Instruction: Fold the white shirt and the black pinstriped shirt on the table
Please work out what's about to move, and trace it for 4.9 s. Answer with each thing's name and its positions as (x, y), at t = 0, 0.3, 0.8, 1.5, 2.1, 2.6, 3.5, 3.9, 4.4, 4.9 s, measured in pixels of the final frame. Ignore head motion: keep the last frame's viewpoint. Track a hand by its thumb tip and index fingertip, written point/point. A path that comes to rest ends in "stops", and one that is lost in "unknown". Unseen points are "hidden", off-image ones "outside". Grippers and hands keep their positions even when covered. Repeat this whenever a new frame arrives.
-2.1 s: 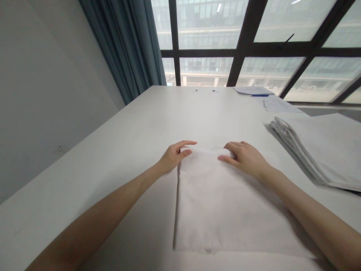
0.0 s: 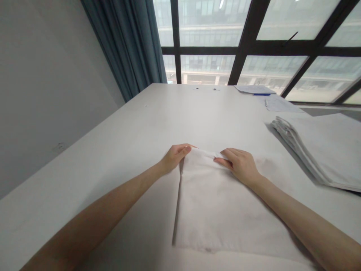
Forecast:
white folded shirt: (231, 197) (230, 196) (226, 200) (218, 200) (209, 205) (208, 204) (211, 194) (212, 192) (213, 182) (212, 182)
left hand: (194, 147)/(198, 152) (191, 146)/(194, 152) (195, 148)/(196, 154) (195, 151)/(188, 155) (201, 154)/(192, 155) (201, 155)/(188, 156) (193, 154)/(192, 147) (195, 161)/(202, 152) (199, 168)/(201, 144) (199, 169)/(202, 144)
right hand: (216, 160)/(224, 162) (219, 156)/(230, 160) (218, 158)/(234, 160) (224, 152)/(239, 158) (218, 157)/(233, 158) (223, 153)/(234, 159) (231, 147)/(232, 148) (219, 162)/(207, 154) (217, 165)/(206, 153) (231, 201)/(214, 185)

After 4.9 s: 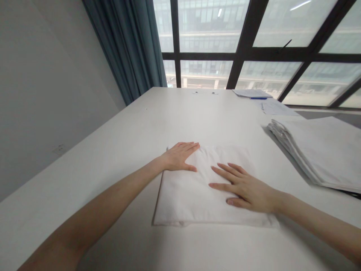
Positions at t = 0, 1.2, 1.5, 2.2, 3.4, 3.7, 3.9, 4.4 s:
white folded shirt: (210, 184) (211, 175) (211, 174) (212, 171) stops
left hand: (197, 171)/(200, 147) (208, 189)/(207, 159) (202, 205)/(214, 186) (203, 207)/(216, 192) (198, 199)/(201, 170) (198, 202)/(201, 171) unknown
right hand: (227, 202)/(211, 187) (216, 163)/(209, 150) (217, 159)/(215, 145) (226, 179)/(221, 162) (203, 159)/(198, 149) (216, 157)/(212, 144) (221, 155)/(218, 142) (222, 154)/(222, 141)

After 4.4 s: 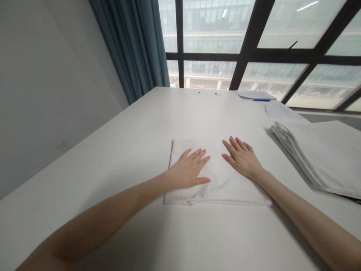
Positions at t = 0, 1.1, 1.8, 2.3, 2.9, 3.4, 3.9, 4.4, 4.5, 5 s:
white folded shirt: (214, 171) (212, 169) (208, 165) stops
left hand: (211, 182)/(209, 158) (184, 161)/(184, 146) (177, 154)/(179, 144) (195, 198)/(205, 173) (195, 195)/(204, 196) (195, 195)/(204, 198) (196, 192)/(204, 196) (197, 192)/(206, 181) (196, 192)/(207, 180) unknown
right hand: (224, 154)/(224, 142) (240, 157)/(242, 144) (216, 195)/(206, 182) (218, 193)/(216, 195) (216, 188)/(212, 191) (230, 165)/(226, 159) (223, 190)/(213, 166) unknown

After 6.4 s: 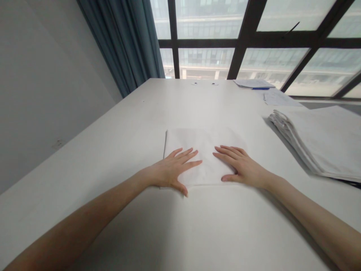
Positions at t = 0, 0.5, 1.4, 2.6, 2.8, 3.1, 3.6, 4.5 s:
white folded shirt: (206, 156) (207, 155) (209, 157) (211, 196) (212, 198) (211, 198) (213, 191) (215, 175)
left hand: (188, 198)/(201, 163) (190, 193)/(202, 167) (189, 165)/(193, 149) (191, 173)/(195, 154) (195, 181)/(201, 159) (189, 161)/(195, 150) (180, 146)/(175, 132) (184, 132)/(183, 129)
right hand: (221, 179)/(213, 154) (220, 178)/(213, 154) (220, 167)/(212, 158) (226, 152)/(219, 143) (230, 147)/(228, 137) (229, 148)/(230, 135) (231, 147)/(232, 129) (232, 138)/(235, 132)

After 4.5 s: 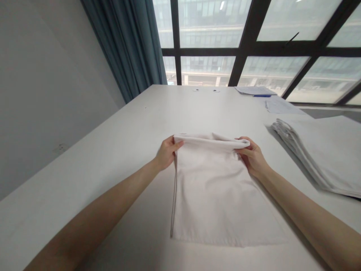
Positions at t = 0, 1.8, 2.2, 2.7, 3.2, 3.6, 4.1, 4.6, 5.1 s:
white folded shirt: (218, 188) (218, 192) (218, 195) (219, 195) (217, 197) (215, 196) (213, 182) (214, 179) (213, 179)
left hand: (185, 142)/(185, 138) (182, 136)/(183, 133) (183, 136)/(183, 136) (181, 135)/(182, 135) (181, 143)/(184, 134) (189, 148)/(197, 144) (194, 153)/(196, 141) unknown
right hand: (235, 149)/(238, 142) (237, 139)/(244, 137) (240, 136)/(235, 137) (241, 134)/(239, 136) (227, 149)/(223, 142) (221, 154)/(220, 142) (216, 146)/(216, 136) (215, 148)/(216, 137) (220, 198)/(208, 178)

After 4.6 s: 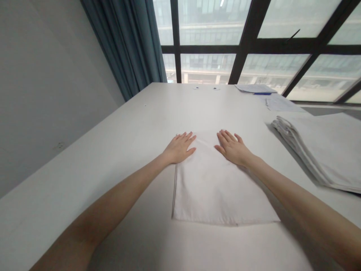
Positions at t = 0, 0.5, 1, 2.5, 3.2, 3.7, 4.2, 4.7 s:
right hand: (216, 145)/(216, 135) (220, 194)/(208, 174) (221, 202)/(207, 181) (212, 199)/(201, 177) (178, 247)/(161, 217) (231, 164)/(223, 153) (236, 159)/(232, 149) (234, 163)/(226, 153)

